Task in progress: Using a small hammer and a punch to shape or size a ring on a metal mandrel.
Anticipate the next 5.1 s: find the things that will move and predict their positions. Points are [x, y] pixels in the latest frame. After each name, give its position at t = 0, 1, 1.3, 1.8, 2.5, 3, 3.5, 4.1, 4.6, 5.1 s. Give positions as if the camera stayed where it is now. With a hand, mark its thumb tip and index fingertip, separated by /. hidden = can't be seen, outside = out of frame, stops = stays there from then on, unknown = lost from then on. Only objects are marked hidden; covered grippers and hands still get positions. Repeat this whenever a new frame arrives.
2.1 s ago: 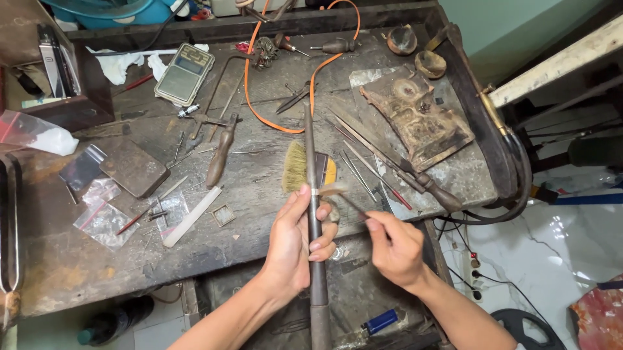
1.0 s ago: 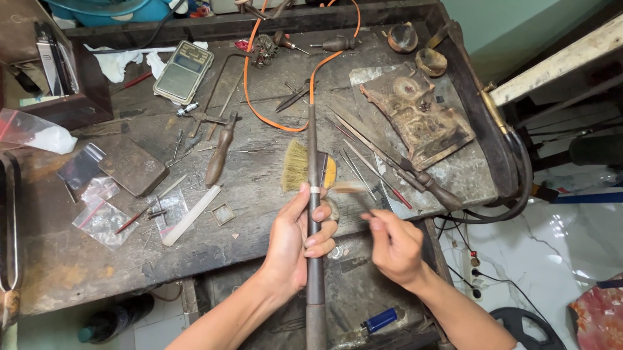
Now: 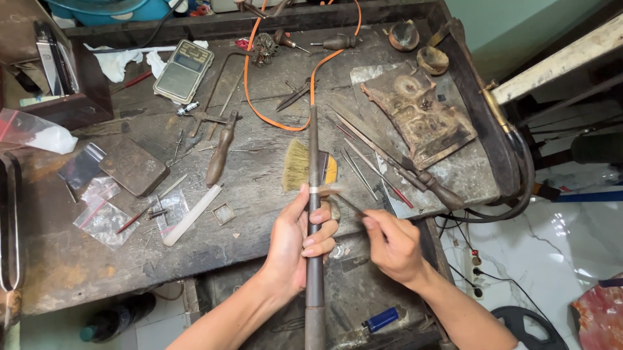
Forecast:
small hammer: [350, 206] [350, 206] [356, 205] [363, 204] [352, 203] [354, 203] [354, 203] [351, 204] stops
left hand: [307, 183]/[316, 204] [305, 184]/[309, 221] [306, 185]/[319, 198] [307, 187]/[313, 199] [306, 177]/[316, 213] [306, 179]/[315, 206] [310, 180]/[317, 206] [308, 181]/[318, 196] [306, 181]/[314, 199] [306, 183]/[331, 186]

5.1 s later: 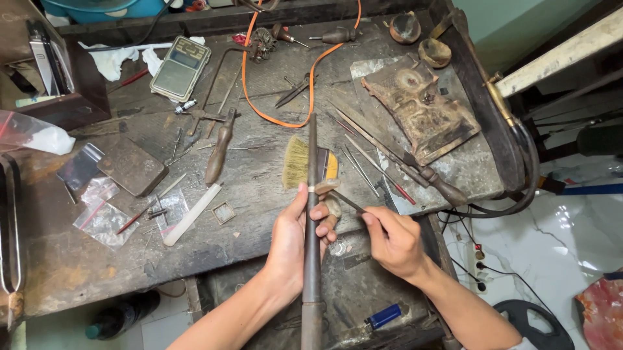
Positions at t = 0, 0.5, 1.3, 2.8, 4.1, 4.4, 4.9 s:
small hammer: [349, 202] [348, 204] [350, 204] [373, 200] [357, 202] stops
left hand: [305, 181]/[331, 184] [306, 184]/[329, 188] [305, 183]/[321, 195] [307, 180]/[325, 193] [312, 181]/[319, 205] [312, 182]/[318, 205] [310, 182]/[323, 199]
right hand: [368, 217]/[362, 214] [367, 218]/[362, 216] [368, 220]/[361, 217] [385, 217]/[381, 204] [372, 217]/[366, 212] stops

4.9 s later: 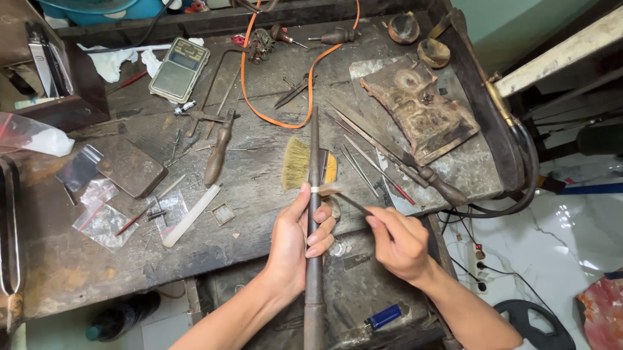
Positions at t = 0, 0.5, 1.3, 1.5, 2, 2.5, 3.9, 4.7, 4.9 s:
small hammer: [353, 203] [355, 203] [374, 203] [362, 203] [359, 203] [360, 203] [351, 206] stops
right hand: [371, 218]/[365, 210] [372, 218]/[366, 210] [383, 219]/[381, 208] [378, 218]/[371, 212] [373, 217]/[369, 208] [375, 217]/[370, 208] [366, 216]/[360, 216] [369, 218]/[364, 218] [364, 218]/[358, 217]

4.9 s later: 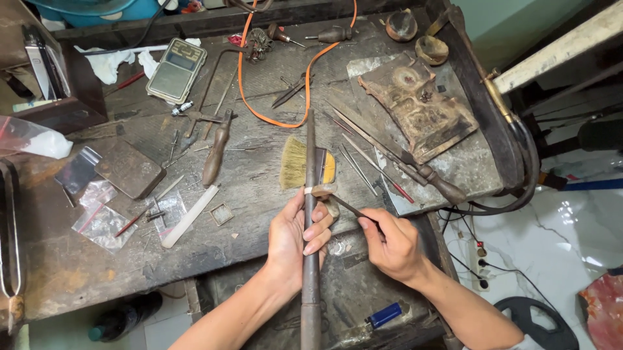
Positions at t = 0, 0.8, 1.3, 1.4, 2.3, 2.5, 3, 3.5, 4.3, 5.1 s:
small hammer: [349, 207] [359, 207] [353, 200] [362, 198] [366, 197] [357, 198] [360, 199] [356, 201] [366, 203] [364, 204]
left hand: [303, 194]/[324, 200] [303, 181]/[309, 198] [306, 184]/[312, 200] [306, 183]/[319, 196] [310, 184]/[303, 206] [313, 185]/[313, 200] [310, 186]/[331, 191] [304, 187]/[314, 207] [306, 188]/[326, 198] [306, 184]/[323, 198]
right hand: [363, 216]/[357, 215] [366, 233]/[356, 231] [372, 219]/[362, 206] [374, 216]/[369, 201] [380, 210]/[375, 200] [373, 212]/[367, 202] [377, 213]/[370, 203] [372, 216]/[367, 206] [377, 216]/[376, 206] [376, 217]/[375, 207]

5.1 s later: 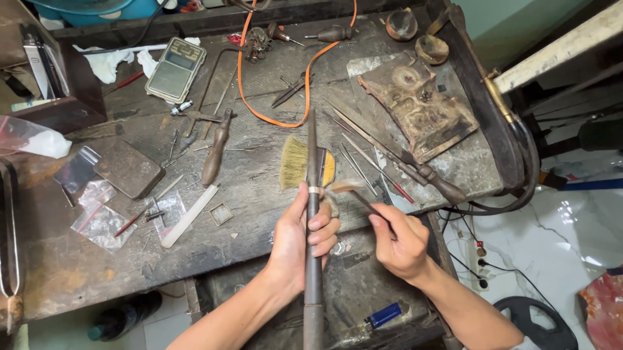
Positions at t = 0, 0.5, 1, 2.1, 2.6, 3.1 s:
tapered metal ring mandrel: [313, 231] [312, 231] [309, 233] [310, 229] [311, 218] [326, 197]
small hammer: [364, 202] [364, 202] [369, 200] [353, 205] [353, 235] [368, 207]
left hand: [305, 182]/[322, 197] [305, 184]/[325, 196] [304, 176]/[312, 225] [307, 182]/[331, 199] [293, 181]/[328, 197] [317, 179]/[316, 184]
right hand: [376, 215]/[375, 206] [374, 216]/[371, 206] [377, 216]/[375, 205] [367, 219]/[362, 210] [333, 288]/[344, 267] [347, 235]/[366, 238]

